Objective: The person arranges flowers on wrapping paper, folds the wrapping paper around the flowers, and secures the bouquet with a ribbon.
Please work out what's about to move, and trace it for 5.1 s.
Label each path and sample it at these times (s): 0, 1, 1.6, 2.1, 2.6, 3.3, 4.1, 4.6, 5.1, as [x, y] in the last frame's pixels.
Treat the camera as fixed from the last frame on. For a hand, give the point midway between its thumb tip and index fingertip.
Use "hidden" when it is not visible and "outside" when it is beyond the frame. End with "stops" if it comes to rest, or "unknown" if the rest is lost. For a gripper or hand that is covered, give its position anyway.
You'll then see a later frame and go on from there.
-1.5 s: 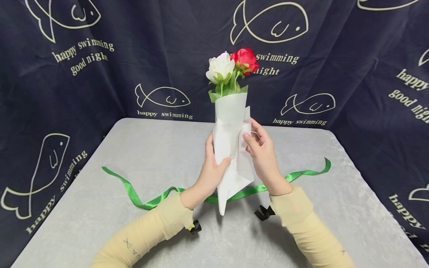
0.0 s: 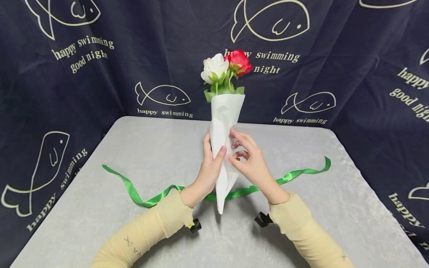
rose bouquet wrapped in white paper: [223, 130] [223, 134] [235, 139] [239, 143] [238, 150] [231, 164] [230, 173] stops
left hand: [223, 137] [221, 141] [233, 147] [242, 160] [238, 171] [232, 186] [230, 195] [230, 190] [229, 189]
right hand: [234, 145] [240, 146] [247, 123] [249, 124] [247, 131] [238, 148] [236, 158] [245, 178] [247, 194]

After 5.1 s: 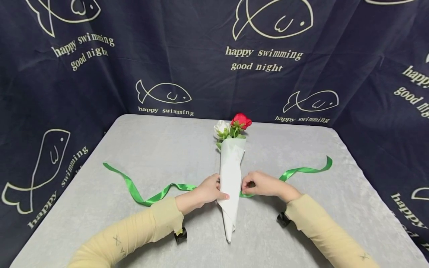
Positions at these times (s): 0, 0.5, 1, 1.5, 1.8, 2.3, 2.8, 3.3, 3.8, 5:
green satin ribbon: [218, 193] [220, 180] [220, 180] [220, 181] [221, 181] [222, 183] [222, 183] [223, 183] [221, 181] [218, 181]
left hand: [230, 188] [228, 190] [229, 187] [233, 195] [233, 196] [234, 197] [235, 194] [238, 191] [245, 191] [166, 197]
right hand: [248, 194] [255, 176] [256, 178] [255, 180] [266, 185] [277, 170] [280, 154] [281, 149] [279, 149] [281, 152]

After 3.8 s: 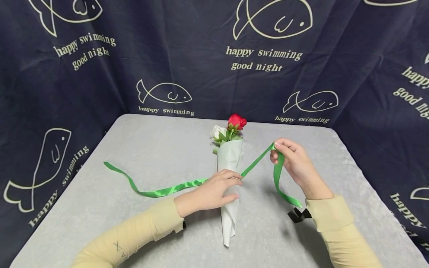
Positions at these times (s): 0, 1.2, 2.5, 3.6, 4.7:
green satin ribbon: [221, 180] [218, 180] [218, 177] [228, 164] [238, 156]
left hand: [245, 190] [166, 196] [218, 152] [236, 145] [245, 145]
right hand: [278, 148] [281, 151] [278, 144] [259, 138] [249, 139]

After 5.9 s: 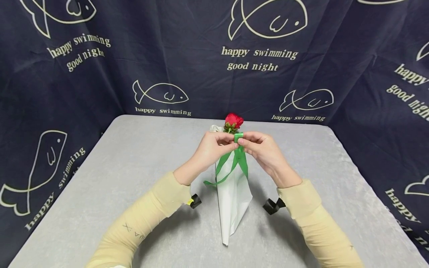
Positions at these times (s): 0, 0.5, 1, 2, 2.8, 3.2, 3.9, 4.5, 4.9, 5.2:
green satin ribbon: [237, 153] [236, 150] [236, 149] [238, 148] [237, 149] [236, 149] [235, 147] [236, 144] [234, 142] [234, 147]
left hand: [242, 143] [238, 144] [237, 142] [239, 147] [235, 149] [236, 146] [234, 144] [233, 147] [226, 145] [219, 147]
right hand: [244, 139] [244, 138] [246, 138] [249, 134] [247, 139] [246, 139] [244, 140] [244, 140] [248, 140] [255, 141]

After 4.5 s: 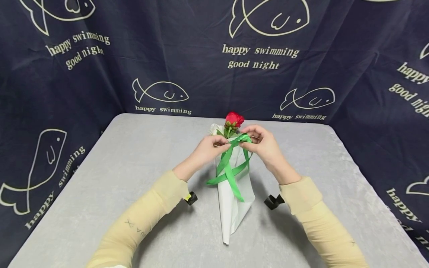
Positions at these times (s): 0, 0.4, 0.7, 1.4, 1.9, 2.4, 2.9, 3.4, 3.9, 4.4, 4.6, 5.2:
green satin ribbon: [237, 143] [235, 141] [235, 147] [230, 158] [230, 164] [229, 168] [229, 169] [228, 172] stops
left hand: [234, 146] [227, 144] [219, 146] [197, 154] [183, 157] [174, 161] [172, 164] [167, 166] [164, 170] [162, 172] [164, 170] [178, 169]
right hand: [245, 139] [249, 140] [256, 140] [269, 148] [277, 153] [281, 159] [282, 169] [285, 175] [290, 178] [293, 178] [291, 177] [279, 171]

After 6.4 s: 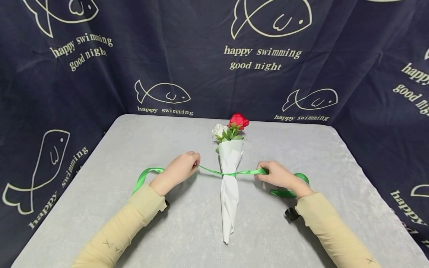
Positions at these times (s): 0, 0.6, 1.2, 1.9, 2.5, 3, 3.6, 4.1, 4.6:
left hand: [200, 166] [204, 159] [214, 158] [220, 155] [228, 159] stops
right hand: [262, 178] [261, 173] [258, 163] [250, 151] [239, 138] [229, 124] [208, 117] [218, 135] [233, 153]

